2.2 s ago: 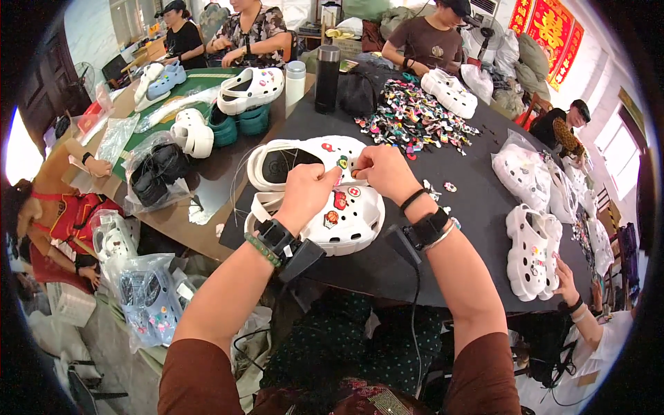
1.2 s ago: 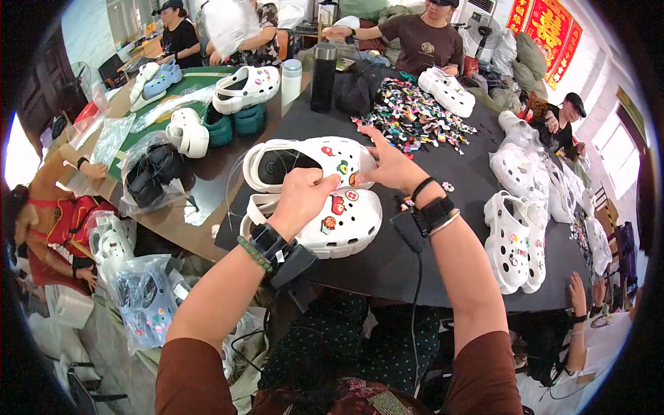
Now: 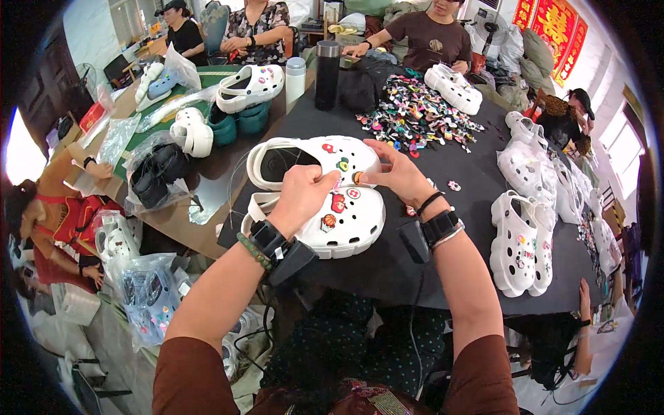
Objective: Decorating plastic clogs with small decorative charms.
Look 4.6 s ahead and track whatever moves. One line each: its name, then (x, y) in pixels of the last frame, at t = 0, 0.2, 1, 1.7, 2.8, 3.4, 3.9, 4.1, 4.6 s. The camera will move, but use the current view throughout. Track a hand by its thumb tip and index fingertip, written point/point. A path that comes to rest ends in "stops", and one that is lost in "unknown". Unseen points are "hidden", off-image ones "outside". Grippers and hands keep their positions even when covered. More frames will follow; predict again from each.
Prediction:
right hand: (360, 181)/(363, 145) (356, 181)/(364, 142) (361, 176)/(361, 169) (349, 178)/(362, 143) (367, 182)/(365, 175) (368, 183)/(369, 178) (365, 180)/(368, 176) (363, 182)/(362, 177) (373, 175)/(389, 121)

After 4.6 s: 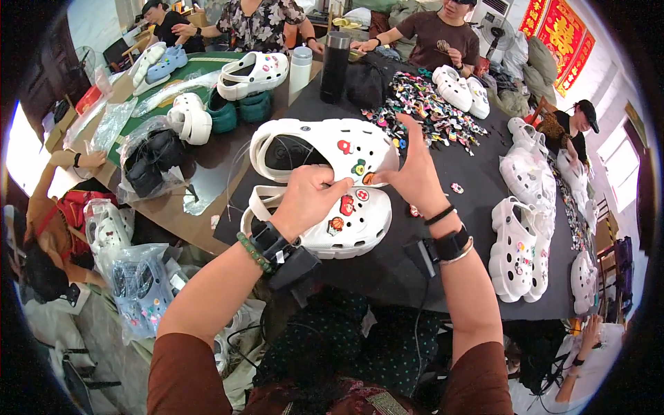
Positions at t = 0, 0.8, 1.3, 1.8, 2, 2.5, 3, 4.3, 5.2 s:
pair of white clogs with food charms: (324, 188) (326, 185) (323, 188) (324, 186) (326, 186) (323, 187) (322, 184) (306, 184) (283, 184)
orange burger charm: (368, 178) (366, 176) (366, 174) (366, 178) (367, 174) (364, 173) (358, 167) (354, 151) hidden
left hand: (350, 183)/(330, 191) (344, 176)/(337, 185) (345, 173)/(323, 190) (346, 177)/(331, 192) (345, 177)/(332, 191) (339, 174)/(332, 182) (339, 174)/(329, 184) (268, 197)/(280, 154) (255, 204)/(245, 192)
right hand: (382, 173)/(403, 119) (372, 181)/(390, 147) (375, 178)/(375, 170) (373, 179)/(393, 138) (369, 177)/(386, 137) (370, 177)/(383, 140) (360, 170)/(386, 135) (393, 241)/(402, 229) (401, 245)/(409, 231)

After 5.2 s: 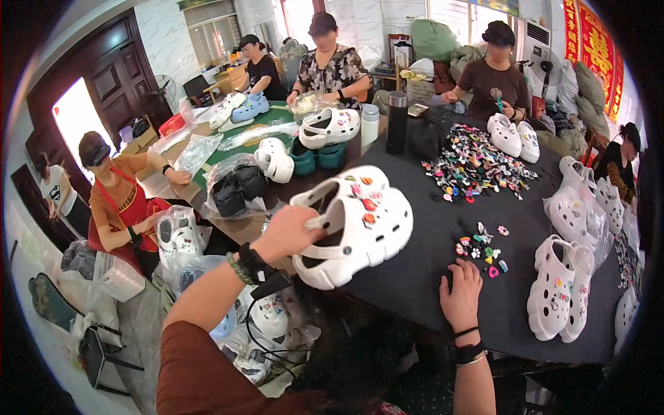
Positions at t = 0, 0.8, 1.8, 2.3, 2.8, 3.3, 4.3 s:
pair of white clogs with food charms: (351, 223) (261, 144) stops
white clogs in plastic bag: (183, 237) (183, 237) (183, 237) (252, 299) (255, 304) (268, 277) (634, 235)
left hand: (324, 232)/(318, 222) (296, 170)/(289, 164) (363, 286)/(367, 265) (264, 288)/(242, 272) (247, 299)/(239, 292) (231, 302)/(240, 291) (417, 288)/(422, 260)
right hand: (447, 281)/(454, 268) (448, 282)/(455, 270) (446, 277)/(451, 271) (458, 277)/(461, 268) (457, 277)/(460, 266) (365, 339)/(390, 274) unknown

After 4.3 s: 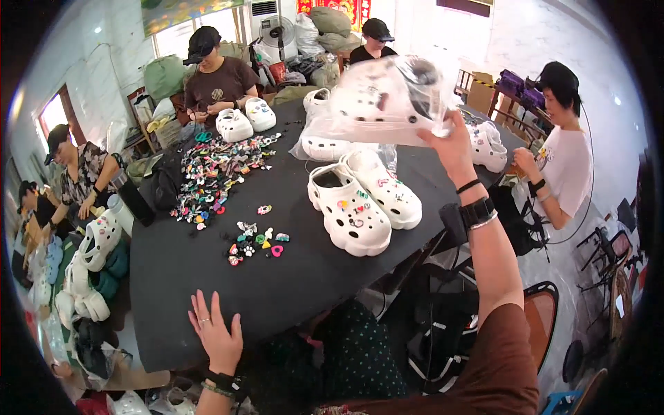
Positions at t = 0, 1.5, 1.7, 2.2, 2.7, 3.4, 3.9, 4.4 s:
white clogs in plastic bag: (386, 102) (402, 133) stops
left hand: (232, 318)/(212, 297) (188, 407)/(186, 406) outside outside outside outside outside outside
right hand: (419, 134)/(438, 120) (281, 325)/(269, 327) (294, 346)/(281, 348) (302, 367)/(295, 364) (302, 368)/(297, 366) (308, 358)/(304, 355) (316, 352)/(314, 349) (271, 387)/(250, 361)

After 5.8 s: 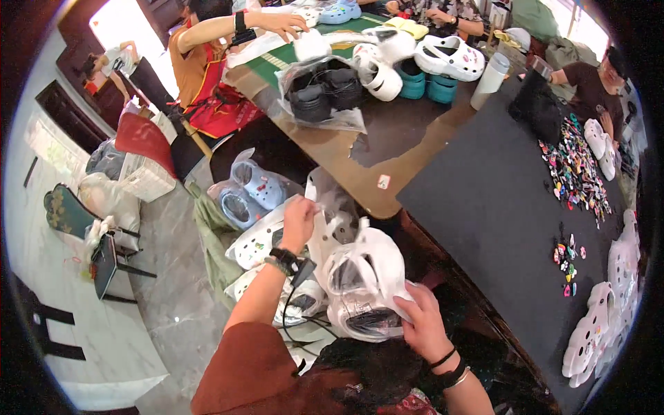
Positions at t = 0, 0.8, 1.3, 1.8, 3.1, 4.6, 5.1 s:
white clogs with colorful charms in plastic bag: (365, 282) (340, 346) (423, 357) (609, 335) (629, 278) hidden hidden
white clogs in plastic bag: (332, 213) (331, 273) (477, 315) hidden hidden hidden hidden
pair of white platform clogs with letter charms: (588, 332) (588, 332) (588, 332) (588, 332) (588, 332) (585, 326) (593, 311)
left hand: (314, 211)/(314, 211) (339, 335)/(362, 327) (185, 186)/(198, 158) (391, 165)/(394, 152) (497, 261)/(511, 252) (498, 245)/(504, 235) (506, 250)/(512, 241)
right hand: (407, 320)/(398, 299) (383, 324)/(359, 298) (431, 328)/(458, 320) unknown

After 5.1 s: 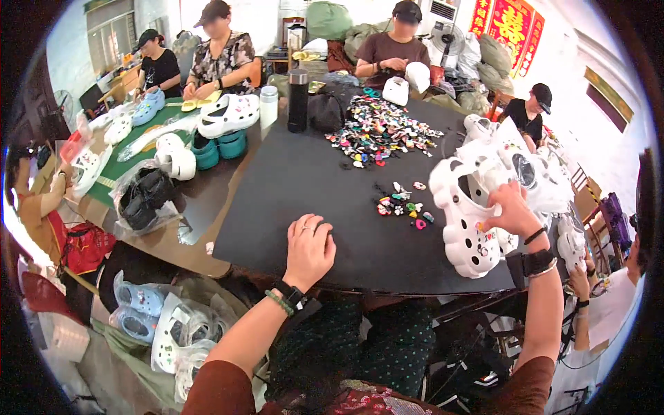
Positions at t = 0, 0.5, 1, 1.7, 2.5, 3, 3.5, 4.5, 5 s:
pair of white platform clogs with letter charms: (472, 215) (323, 217) (322, 225) (320, 212) (325, 211) (325, 210) (326, 210) (322, 210) (318, 211)
small dark charm: hidden hidden hidden hidden hidden hidden hidden (402, 207) (350, 193)
left hand: (331, 237)/(330, 228) (290, 232)/(287, 213) (306, 210)/(292, 183) (321, 188)/(308, 177) (315, 194)/(309, 189) (316, 194)/(310, 191) (315, 192)/(309, 190) (319, 192)/(311, 189) (325, 192)/(314, 192)
right hand: (486, 232)/(493, 212) (336, 241)/(329, 213) (355, 275)/(372, 239) (354, 262)/(354, 227) (350, 272)/(363, 231) (352, 271)/(366, 232) (426, 217)/(427, 211) (402, 208)/(408, 203) (353, 196)/(355, 193)

